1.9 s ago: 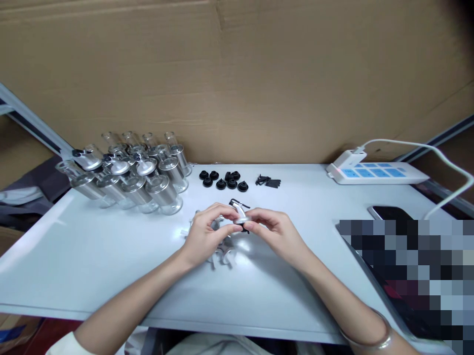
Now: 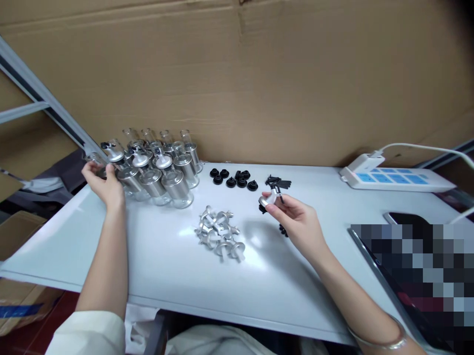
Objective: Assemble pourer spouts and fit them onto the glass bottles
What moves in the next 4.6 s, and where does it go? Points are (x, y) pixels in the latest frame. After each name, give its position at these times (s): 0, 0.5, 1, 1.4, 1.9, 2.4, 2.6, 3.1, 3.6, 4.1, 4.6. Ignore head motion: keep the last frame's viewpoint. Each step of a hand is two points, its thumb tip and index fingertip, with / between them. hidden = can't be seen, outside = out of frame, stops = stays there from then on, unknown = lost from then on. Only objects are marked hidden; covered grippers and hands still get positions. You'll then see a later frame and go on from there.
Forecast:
assembled pourer spout with black flip cap: (269, 199) (289, 190) (298, 187) (320, 183) (332, 188) (309, 197) (308, 199) (297, 202) (297, 209) (294, 212) (301, 214)
glass bottle with steel sleeve: (104, 176) (124, 177) (207, 182) (279, 220) (279, 225) (285, 227) (284, 229) (281, 231) (281, 234) (282, 237) (286, 230)
right hand: (264, 204)/(272, 214) (286, 192)/(280, 192) (294, 191)/(285, 192) (318, 185)/(300, 183) (323, 203)/(318, 188) (305, 205)/(295, 193) (310, 206)/(294, 196) (306, 206)/(281, 202) (298, 213)/(282, 199) (296, 215)/(282, 202) (322, 220)/(305, 191)

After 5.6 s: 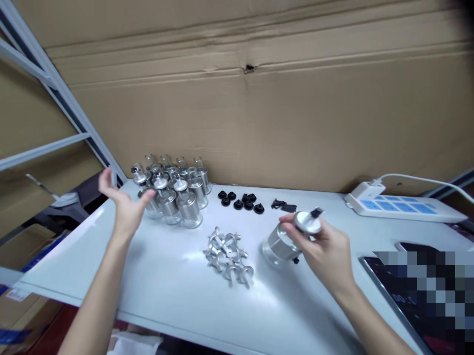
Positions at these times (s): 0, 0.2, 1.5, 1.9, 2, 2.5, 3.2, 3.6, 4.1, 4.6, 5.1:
assembled pourer spout with black flip cap: (308, 222) (293, 178) (188, 184) (189, 184) (189, 184) (190, 168) stops
glass bottle with steel sleeve: (283, 242) (259, 209) (191, 208) (193, 208) (192, 206) (186, 182) stops
steel-sleeved glass bottle with pourer: (188, 206) (188, 206) (173, 204) (170, 202) (170, 202) (170, 202) (166, 203) (164, 203) (161, 199) (152, 182) (152, 182)
steel-sleeved glass bottle with pourer: (168, 203) (168, 203) (154, 197) (150, 198) stops
open glass bottle with steel sleeve: (202, 179) (202, 179) (202, 179) (206, 179) (209, 173) (202, 196) (191, 205) stops
open glass bottle with steel sleeve: (187, 176) (187, 176) (187, 176) (187, 176) (187, 176) (187, 176) (187, 176) (183, 172) (176, 168) (157, 143) (171, 202)
open glass bottle with steel sleeve: (197, 191) (197, 191) (197, 191) (197, 191) (194, 176) (190, 164) (190, 164) hidden hidden hidden hidden
left hand: (155, 189)/(106, 168) (173, 211)/(130, 184) (184, 213)/(149, 189) (185, 211)/(168, 198) (188, 215)/(186, 204) (191, 217)/(187, 196) (178, 207)/(162, 190) (176, 208)/(167, 198) (174, 210)/(173, 213) (177, 211)/(182, 201) (158, 201)/(146, 189)
right hand: (282, 222)/(284, 222) (270, 184)/(265, 186) (190, 181)/(191, 171) (206, 167)/(207, 157) (210, 160)/(211, 149) (201, 186)/(200, 174) (182, 188)/(183, 176) (168, 169)/(173, 167) (170, 160)/(171, 160) (155, 117)/(148, 95) (162, 183)/(162, 179)

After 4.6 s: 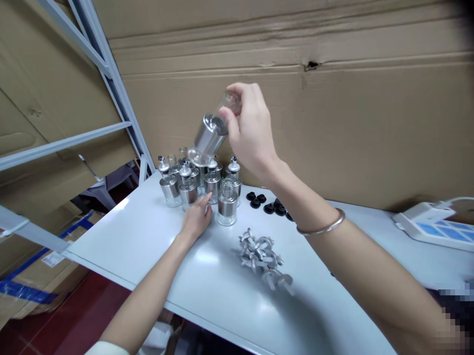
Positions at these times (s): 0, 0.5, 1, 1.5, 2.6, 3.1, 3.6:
steel-sleeved glass bottle with pourer: (189, 190) (187, 188) (187, 186) (186, 186) (194, 163) stops
open glass bottle with steel sleeve: (210, 135) (205, 196) (206, 201) stops
open glass bottle with steel sleeve: (201, 165) (201, 165) (193, 164) (189, 163) (178, 167) (181, 189) (181, 192)
open glass bottle with steel sleeve: (184, 159) (184, 159) hidden hidden hidden hidden (173, 172)
left hand: (209, 206)/(214, 196) (193, 193)/(183, 181) (191, 196)/(184, 184) (192, 198)/(184, 188) (174, 191)/(156, 182) (171, 194)/(154, 182) (166, 195)/(159, 189)
right hand: (220, 108)/(215, 85) (201, 177)/(201, 173) (195, 157)/(185, 154) (192, 159)/(183, 158) (185, 147)/(176, 139) (185, 170)/(173, 163) (168, 163)/(167, 158)

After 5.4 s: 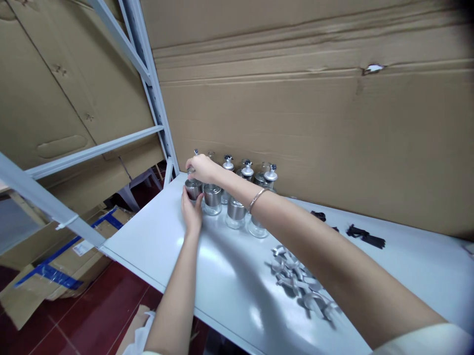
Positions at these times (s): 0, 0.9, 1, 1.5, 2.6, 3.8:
open glass bottle with steel sleeve: (258, 223) (258, 223) (258, 223) (258, 223) (268, 211) (274, 212)
open glass bottle with steel sleeve: (193, 188) (197, 189) (198, 189) (201, 189) (206, 188) (230, 192)
left hand: (201, 194)/(190, 184) (204, 194)/(191, 184) (205, 194)/(192, 184) (224, 201)/(189, 179) (230, 206)/(198, 176) (310, 257)/(311, 260)
right hand: (190, 177)/(186, 170) (202, 155)/(196, 156) (203, 153)/(198, 155) (202, 149)/(203, 142) (276, 231)/(250, 222) (326, 284)/(307, 268)

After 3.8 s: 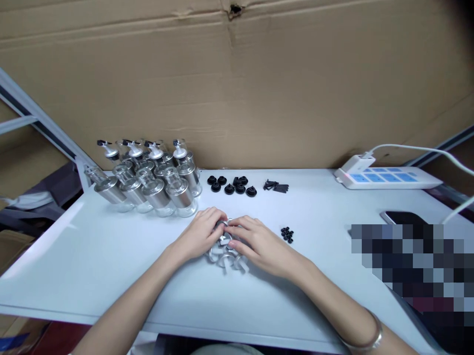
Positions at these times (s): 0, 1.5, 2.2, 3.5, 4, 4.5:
silver metal pourer spout: (226, 227) (240, 228) (242, 227) (244, 229) (246, 228) (249, 228)
small black spout tip: hidden hidden hidden (296, 214) (258, 222) (258, 221)
left hand: (224, 223)/(227, 224) (243, 246)/(246, 226) (245, 245)/(248, 232) (247, 250)/(251, 236) (248, 252)/(252, 236) (247, 250)/(257, 239)
right hand: (229, 243)/(220, 234) (239, 233)/(239, 231) (270, 205)/(264, 208) (296, 218)/(298, 219) (257, 226)/(263, 227) (258, 224)/(254, 220)

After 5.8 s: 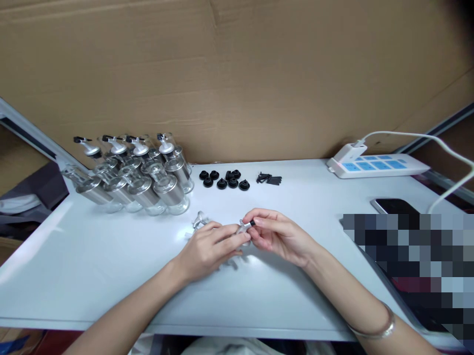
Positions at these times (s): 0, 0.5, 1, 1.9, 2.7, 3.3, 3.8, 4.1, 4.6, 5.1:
silver metal pourer spout: (244, 229) (243, 228) (241, 224) (242, 226) (245, 230) (257, 224) (252, 212) (247, 215) (245, 220) (244, 223)
black ribbed stopper: (221, 183) (221, 183) (221, 183) (221, 183) (222, 182) (235, 216) (234, 219) (235, 218) (234, 220) (234, 225)
left hand: (241, 252)/(249, 238) (240, 250)/(248, 237) (239, 246)/(246, 233) (247, 253)/(245, 237) (223, 181)/(226, 181) (230, 221)/(231, 213) (232, 226)/(234, 216) (230, 226)/(232, 216) (230, 225)/(233, 217) (234, 228)/(237, 221)
right hand: (252, 220)/(246, 223) (251, 219)/(247, 223) (243, 224)/(241, 223) (240, 223)/(243, 229) (244, 220)/(244, 224) (260, 212)/(257, 218) (257, 206)/(258, 210) (252, 213)/(252, 212) (245, 221)/(246, 223) (243, 224)/(247, 228)

